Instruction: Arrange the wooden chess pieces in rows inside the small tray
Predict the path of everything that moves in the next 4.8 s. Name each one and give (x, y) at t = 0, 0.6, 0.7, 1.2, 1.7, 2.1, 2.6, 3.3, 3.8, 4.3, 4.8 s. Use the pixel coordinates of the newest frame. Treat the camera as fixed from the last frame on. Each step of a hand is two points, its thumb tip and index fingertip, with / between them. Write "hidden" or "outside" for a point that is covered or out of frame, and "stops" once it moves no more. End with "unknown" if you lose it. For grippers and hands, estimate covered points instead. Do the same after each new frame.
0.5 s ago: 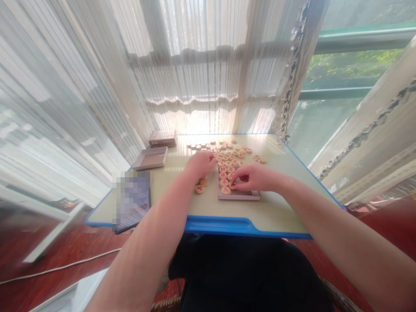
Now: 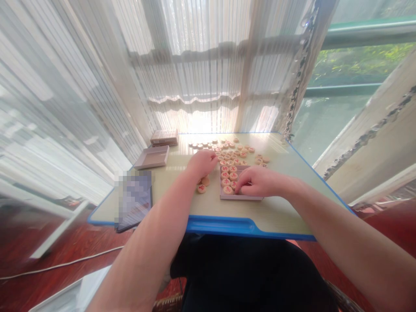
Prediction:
round wooden chess piece: hidden hidden hidden hidden hidden (252, 156) (249, 156) (244, 184) (244, 189) (242, 191) (238, 192)
right hand: (245, 189)/(238, 198) (243, 172)/(237, 175) (243, 161)/(238, 160) (244, 158)/(242, 164) (253, 159)/(246, 159) (252, 162)/(249, 160) (249, 162)/(247, 160) (246, 185)/(243, 179) (244, 185)/(245, 185) (246, 190)/(243, 190) (244, 194)/(242, 193)

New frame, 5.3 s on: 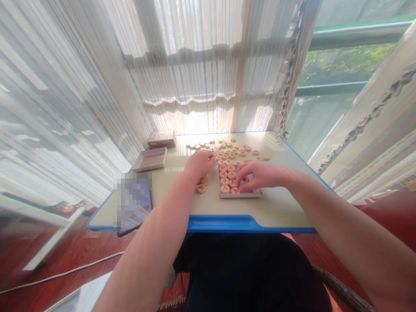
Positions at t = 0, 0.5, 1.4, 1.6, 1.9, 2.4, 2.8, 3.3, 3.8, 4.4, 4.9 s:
right hand: (241, 191)/(238, 189) (241, 192)/(236, 191) (240, 192)/(236, 192) (240, 192)/(236, 192) (238, 166)/(235, 167) (245, 157)/(241, 156) stops

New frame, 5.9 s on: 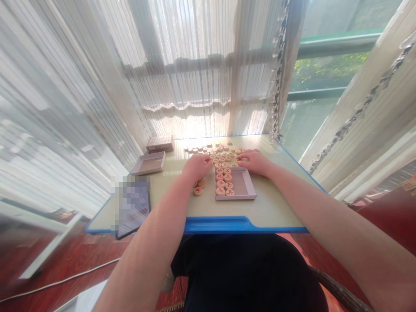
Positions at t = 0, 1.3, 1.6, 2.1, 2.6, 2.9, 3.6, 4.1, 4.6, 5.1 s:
round wooden chess piece: hidden (239, 157) (239, 157) (238, 158) (238, 159) (237, 175) (241, 185) (240, 182) (241, 182) (237, 176)
right hand: (239, 162)/(237, 160) (239, 160)/(236, 160) (239, 161)/(236, 160) (238, 160)/(235, 161) (236, 161)/(235, 161) (234, 172)/(233, 174) (247, 189)/(240, 188) (243, 185)/(238, 183) (242, 183)/(239, 181) (241, 179)/(238, 177)

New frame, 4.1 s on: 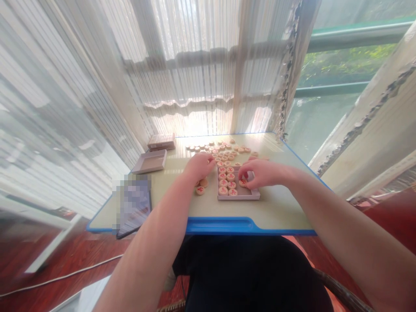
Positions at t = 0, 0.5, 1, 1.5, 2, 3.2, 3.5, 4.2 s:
round wooden chess piece: (243, 182) (244, 182) (240, 176) (232, 182) stops
right hand: (246, 185)/(241, 183) (245, 183)/(242, 181) (244, 178)/(241, 176) (236, 185)/(233, 181) (235, 187)/(231, 183) (233, 175)/(231, 176) (234, 175)/(231, 177) (234, 170)/(231, 170)

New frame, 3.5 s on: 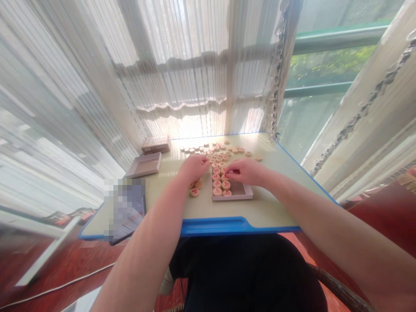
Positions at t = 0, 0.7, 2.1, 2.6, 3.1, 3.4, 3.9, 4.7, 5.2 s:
right hand: (229, 176)/(226, 177) (229, 170)/(226, 170) (232, 174)/(232, 177) (229, 183)/(228, 183) (227, 187)/(228, 185) (227, 186)/(229, 185) (240, 160)/(239, 146) (240, 155)/(237, 153) (232, 161)/(232, 157)

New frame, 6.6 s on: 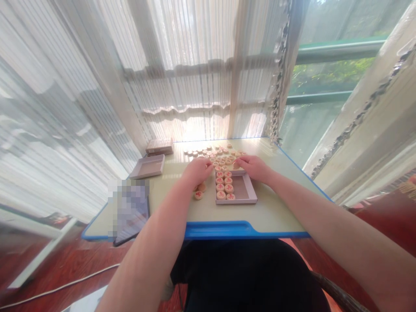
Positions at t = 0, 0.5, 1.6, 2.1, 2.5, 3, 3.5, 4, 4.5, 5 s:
round wooden chess piece: (237, 164) (246, 157) hidden hidden hidden hidden hidden hidden hidden hidden
round wooden chess piece: hidden hidden hidden hidden hidden hidden (203, 176) (203, 175) (208, 169) (226, 164)
left hand: (213, 165)/(212, 168) (212, 165)/(211, 168) (213, 165)/(212, 168) (213, 165)/(212, 168) (213, 166)/(211, 168) (213, 166)/(212, 169) (200, 161)/(199, 160) (200, 183)/(206, 178) (209, 173)/(209, 170) (228, 169)/(226, 164)
right hand: (237, 159)/(235, 166) (245, 150)/(245, 153) (249, 166)/(239, 168) (250, 163)/(248, 162) (250, 159)/(246, 160) (250, 157)/(248, 157) (243, 159)/(240, 157) (242, 158)/(239, 157) (242, 155)/(239, 157) (231, 165)/(230, 164)

